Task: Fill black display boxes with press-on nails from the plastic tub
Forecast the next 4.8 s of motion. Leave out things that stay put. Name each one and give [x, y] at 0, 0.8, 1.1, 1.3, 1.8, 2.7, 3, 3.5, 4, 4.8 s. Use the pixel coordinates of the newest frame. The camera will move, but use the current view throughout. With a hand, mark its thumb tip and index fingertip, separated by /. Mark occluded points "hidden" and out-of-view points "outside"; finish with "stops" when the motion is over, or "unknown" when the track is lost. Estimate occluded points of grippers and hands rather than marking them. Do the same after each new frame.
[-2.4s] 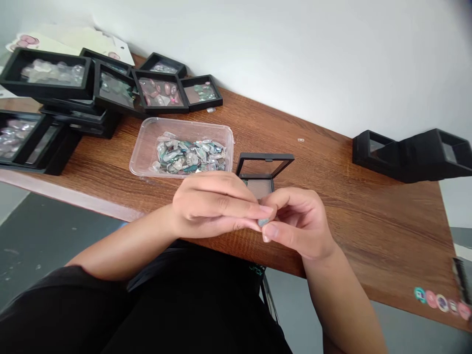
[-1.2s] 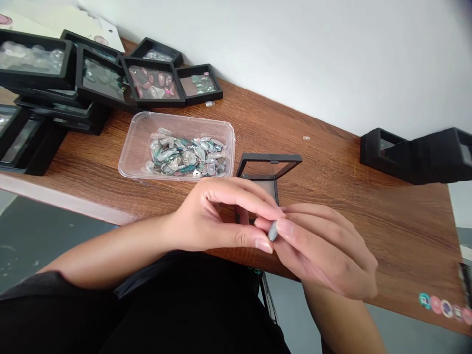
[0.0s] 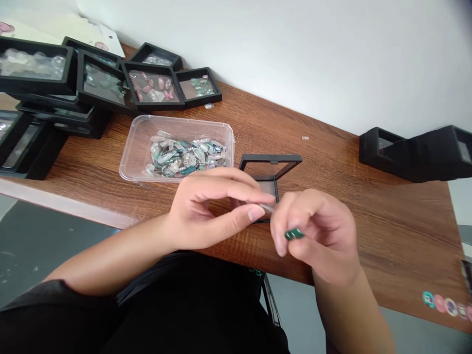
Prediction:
black hinged display box: [264, 179] [264, 179] [253, 182] [244, 179] [243, 181] [249, 182] [249, 181] [252, 182] [251, 184] [256, 185]
dark green patterned press-on nail: [294, 234] [295, 199] [263, 194] [250, 191] [246, 193] [252, 186] [256, 183] [257, 185] [251, 184] [258, 187]
left hand: [268, 220]/[281, 209] [262, 277]/[257, 271] [264, 263]/[265, 262] [259, 267]/[261, 266] [260, 269]/[263, 267] [261, 268]/[263, 268] [260, 267]/[264, 268] [258, 267]/[263, 268] [261, 270]/[264, 270] [261, 269]/[263, 271]
right hand: [282, 241]/[294, 240] [297, 200]/[298, 213] [266, 193]/[270, 207] [256, 197]/[261, 206] [255, 196]/[247, 191] [257, 190]/[258, 195] [260, 188]/[264, 194] [259, 192]/[263, 198] [263, 195]/[256, 183] [264, 192]/[261, 186]

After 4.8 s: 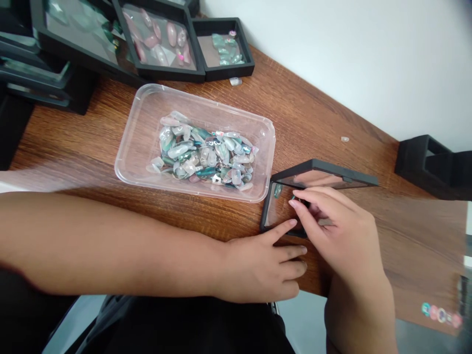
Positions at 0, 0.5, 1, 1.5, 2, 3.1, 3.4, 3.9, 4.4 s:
black hinged display box: [291, 195] [291, 194] [288, 194] [288, 193] [287, 194] [291, 208] [284, 215] stops
dark green patterned press-on nail: [294, 199] [292, 202] [289, 197] [283, 194] [279, 191] [279, 210] stops
gray-green oval press-on nail: hidden hidden hidden hidden hidden hidden [329, 284] [312, 271] hidden
left hand: [285, 285]/[285, 284] [286, 284]/[286, 284] [280, 281]/[284, 283] [279, 281]/[283, 281] [283, 282]/[283, 280] [309, 320]/[306, 316] [325, 291]/[320, 278] [314, 264]/[302, 276] [315, 306]/[316, 301]
right hand: [297, 203]/[293, 194] [302, 207]/[296, 206] [297, 204]/[288, 196] [293, 202]/[287, 191] [285, 199]/[282, 191] [314, 228]/[307, 215] [334, 306]/[329, 257] [299, 267]/[301, 264] [245, 175]/[246, 156]

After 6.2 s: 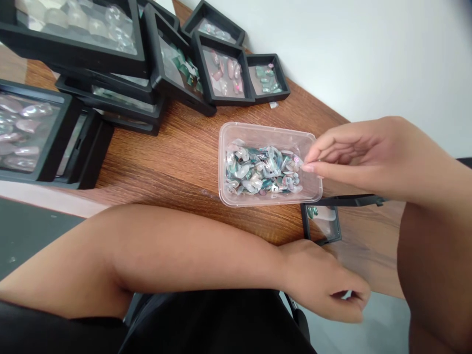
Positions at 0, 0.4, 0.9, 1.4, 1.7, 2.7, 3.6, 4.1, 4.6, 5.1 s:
silvery green press-on nail: hidden hidden hidden hidden hidden [352, 174] [312, 169] [311, 161] [310, 159] hidden
left hand: [362, 318]/[349, 309] [356, 317]/[349, 310] [362, 313]/[356, 308] [360, 315]/[353, 309] [360, 317]/[352, 309] [358, 315]/[350, 309] [358, 319]/[346, 311] [371, 338]/[351, 325] [365, 340]/[345, 321] [365, 343]/[343, 321]

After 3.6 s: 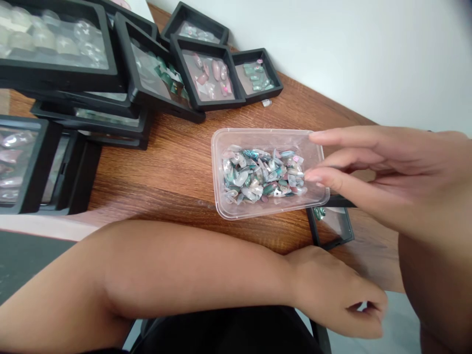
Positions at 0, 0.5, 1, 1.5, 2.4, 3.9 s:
silvery green press-on nail: [313, 172] [311, 162] [309, 161] hidden hidden hidden
left hand: [382, 332]/[367, 322] outside/[374, 340] outside/[367, 335] outside/[364, 335] outside/[362, 339] [405, 338]/[409, 342]
right hand: [316, 173]/[313, 145] [318, 173]/[310, 136] [315, 179]/[307, 162] [284, 177]/[282, 181] [276, 186]/[269, 186] outside

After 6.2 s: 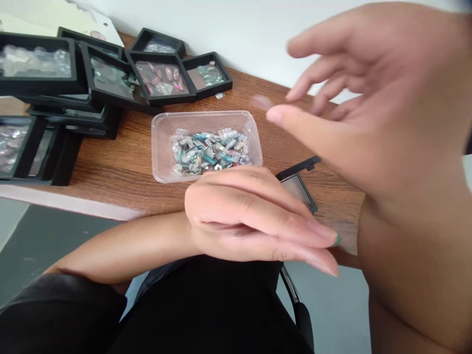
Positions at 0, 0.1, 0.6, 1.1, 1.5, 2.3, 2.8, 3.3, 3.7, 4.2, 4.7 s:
black hinged display box: [298, 185] [298, 185] [298, 185] [298, 185] [298, 185] [298, 185] [287, 189] [274, 197] [272, 197] [271, 192] [269, 190]
sage green press-on nail: [336, 240] [335, 243] [328, 209] [315, 201] [306, 197] [293, 195] [289, 194] [274, 198] [273, 199] [268, 195] [267, 195]
left hand: [329, 276]/[323, 281] [327, 274]/[314, 273] [325, 256]/[304, 251] [314, 219]/[324, 210] [316, 206]/[343, 190] [320, 224]/[341, 162] [282, 245]/[297, 229] [258, 242]/[267, 231] [259, 241]/[268, 234] [261, 234]/[270, 230] [262, 233]/[268, 230]
right hand: [291, 115]/[295, 66] [276, 115]/[280, 59] [316, 231]/[318, 211] [310, 210]/[300, 204] [294, 210]/[299, 210] unknown

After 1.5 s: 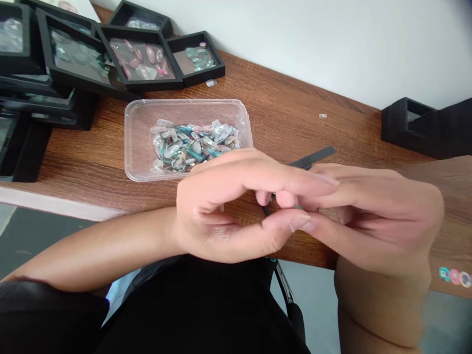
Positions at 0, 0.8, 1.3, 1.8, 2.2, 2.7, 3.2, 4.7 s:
black hinged display box: [299, 169] [299, 169] [282, 190] [267, 198] [265, 199] [264, 193] [262, 191] [259, 188]
sage green press-on nail: [299, 207] [287, 198] [285, 196] [267, 199] [264, 201] [262, 196] [260, 196] [255, 189]

